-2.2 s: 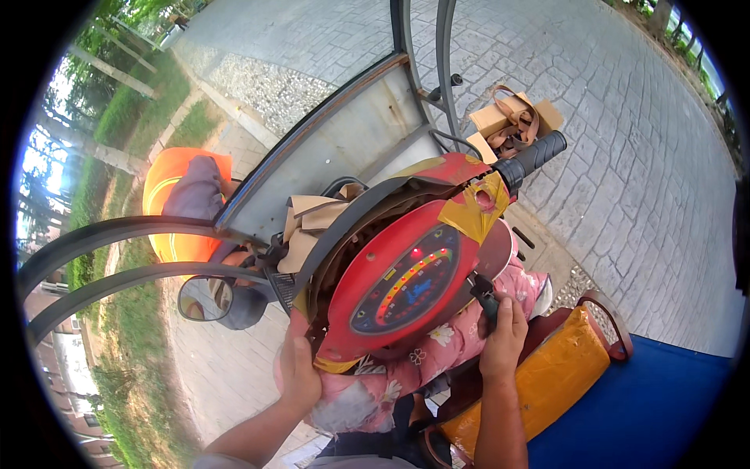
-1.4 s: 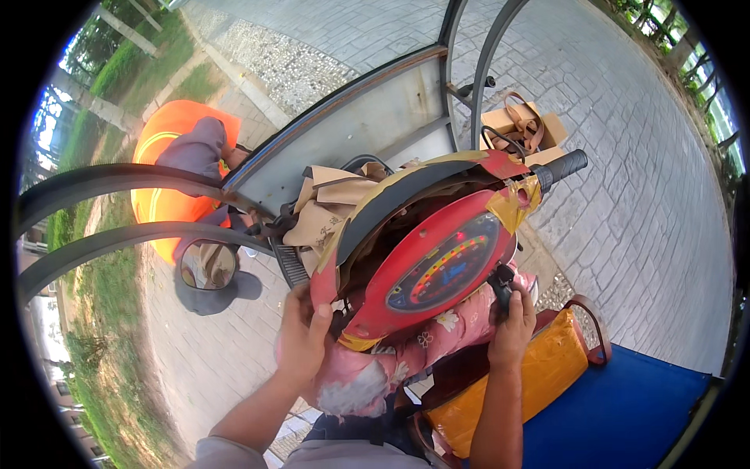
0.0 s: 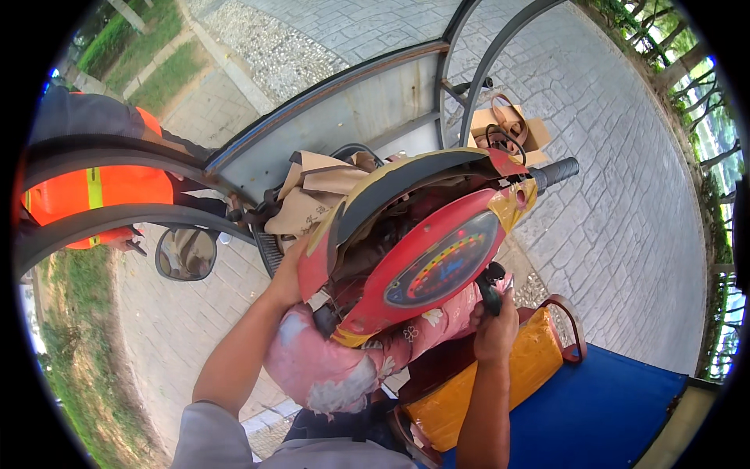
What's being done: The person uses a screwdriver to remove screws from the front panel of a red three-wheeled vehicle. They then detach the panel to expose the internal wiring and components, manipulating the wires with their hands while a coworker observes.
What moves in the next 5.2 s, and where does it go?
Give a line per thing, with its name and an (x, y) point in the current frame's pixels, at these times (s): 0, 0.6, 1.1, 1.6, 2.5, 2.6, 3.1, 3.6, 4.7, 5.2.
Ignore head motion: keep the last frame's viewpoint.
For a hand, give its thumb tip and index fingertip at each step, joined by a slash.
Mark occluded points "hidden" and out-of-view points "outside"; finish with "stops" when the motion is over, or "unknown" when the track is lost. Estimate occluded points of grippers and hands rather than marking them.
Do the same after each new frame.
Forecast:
red and black headlight front panel: (381, 199) (390, 216) (394, 230) (390, 227) (392, 221) (395, 218) (396, 209) (380, 201) (324, 185) (318, 171)
left hand: (329, 260)/(334, 235) (344, 265)/(342, 235) (338, 279)/(336, 238) (336, 256)/(338, 232) (325, 243)/(328, 222) (328, 243)/(331, 219) (326, 253)/(325, 232) (321, 256)/(322, 219) (275, 233)/(281, 236) (350, 223)/(350, 208)
right hand: (497, 295)/(487, 289) (516, 293)/(500, 287) (507, 307)/(497, 296) (514, 305)/(504, 292) (504, 302)/(494, 293) (502, 301)/(490, 292) (506, 304)/(495, 297) (503, 306)/(493, 292) (506, 296)/(496, 292) (504, 298)/(495, 288)

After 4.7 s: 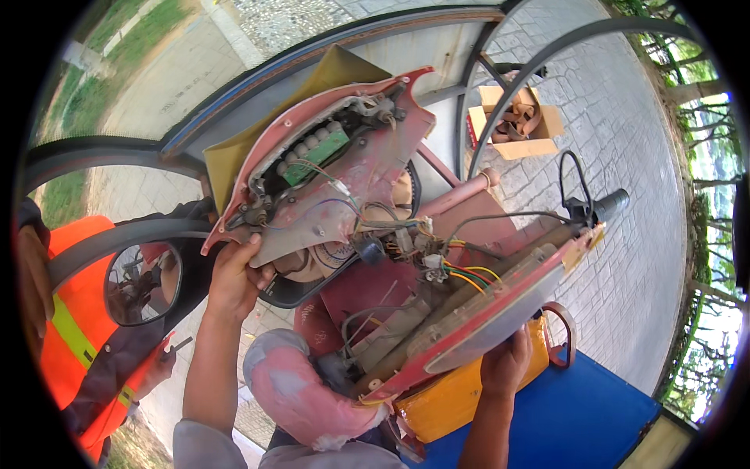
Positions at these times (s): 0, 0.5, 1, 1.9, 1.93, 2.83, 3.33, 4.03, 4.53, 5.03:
green-handled screwdriver: hidden hidden hidden (464, 405) (463, 408) (452, 392) (455, 389) (465, 396) (465, 396) hidden
wiring bundle with connectors: (420, 249) (420, 249) (437, 266) hidden hidden hidden hidden (421, 240) stops
left hand: (255, 232)/(262, 234) (370, 253)/(370, 229) (487, 233)/(488, 233) (289, 300)/(294, 253) (287, 318)/(289, 272) (324, 392)/(333, 387) (311, 388)/(319, 385) (353, 416)/(355, 417) (358, 422)/(364, 425) (346, 437)/(352, 431)
right hand: (524, 321)/(514, 315) (521, 322)/(513, 309) (510, 330)/(506, 320) (465, 409)/(462, 404) (464, 411)/(461, 406) (446, 388)/(445, 399) (455, 391)/(455, 400) (648, 207)/(638, 200) (622, 136)/(595, 155) (604, 136)/(597, 156)

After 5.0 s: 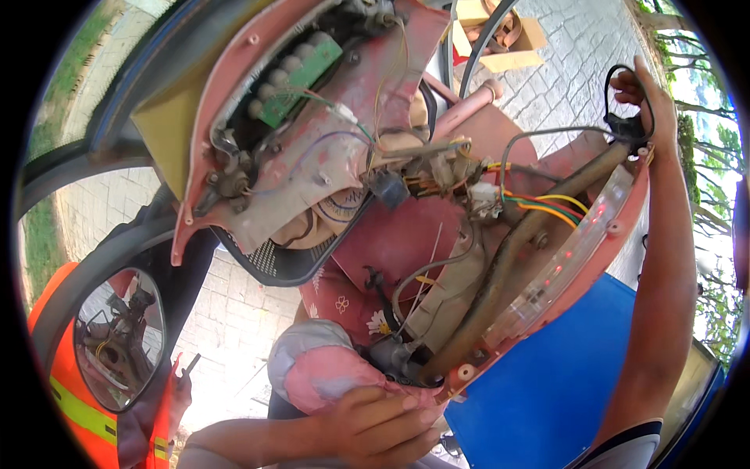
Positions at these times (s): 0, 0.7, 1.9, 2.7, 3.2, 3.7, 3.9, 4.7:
wiring bundle with connectors: (451, 176) (451, 176) (454, 187) (444, 179) (440, 199) (442, 202) (441, 196) (450, 201)
left hand: (426, 431)/(438, 431) (431, 228)/(441, 208) (476, 166)/(471, 159) (482, 172)/(459, 169) (452, 190)/(449, 179) (441, 191)/(442, 183) (444, 178)/(440, 173) (455, 174)/(444, 172)

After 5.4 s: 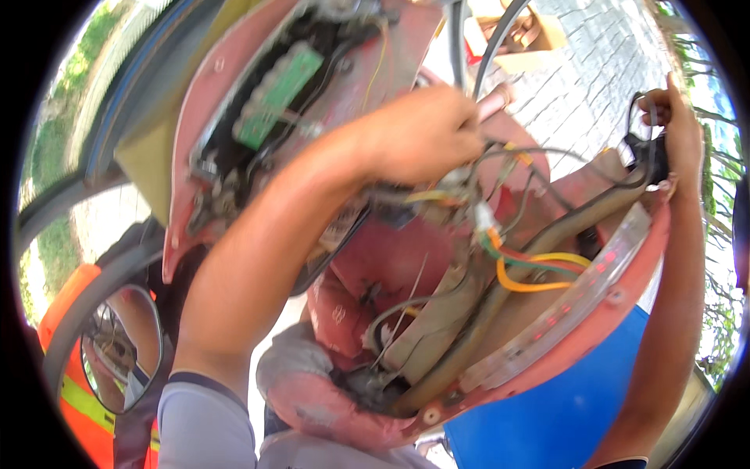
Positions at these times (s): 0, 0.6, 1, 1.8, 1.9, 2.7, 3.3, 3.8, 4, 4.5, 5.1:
wiring bundle with connectors: (463, 182) (469, 177) (476, 187) (454, 218) (455, 213) (446, 197) (446, 197) (446, 197) (446, 197) hidden hidden
left hand: (471, 144)/(448, 152) (470, 161)/(464, 153) (494, 152)/(482, 144) (452, 186)/(438, 184) (457, 182)/(443, 182) (417, 168)/(429, 141) (280, 428)/(267, 418) (264, 436)/(258, 427) (257, 433)/(253, 425) (292, 450)/(290, 443) (225, 433)/(223, 427)

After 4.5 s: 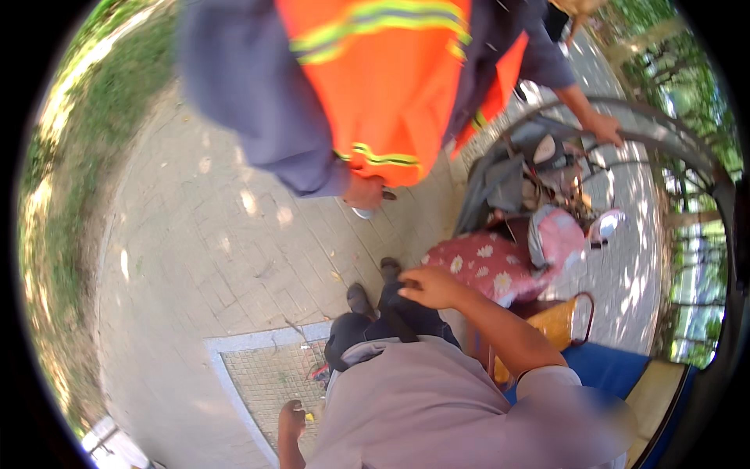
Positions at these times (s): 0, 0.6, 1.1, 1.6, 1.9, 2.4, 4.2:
left hand: (301, 412)/(299, 404) (213, 348)/(213, 342) (174, 284)/(178, 282) (143, 131)/(146, 131) (196, 95)/(203, 95) (262, 28)/(264, 33) (498, 33)/(498, 38)
right hand: (405, 295)/(408, 283) (371, 236)/(376, 240) (308, 166)/(318, 169) (292, 130)/(302, 136) (301, 42)/(311, 45) (374, 68)/(378, 76) (427, 122)/(421, 131)

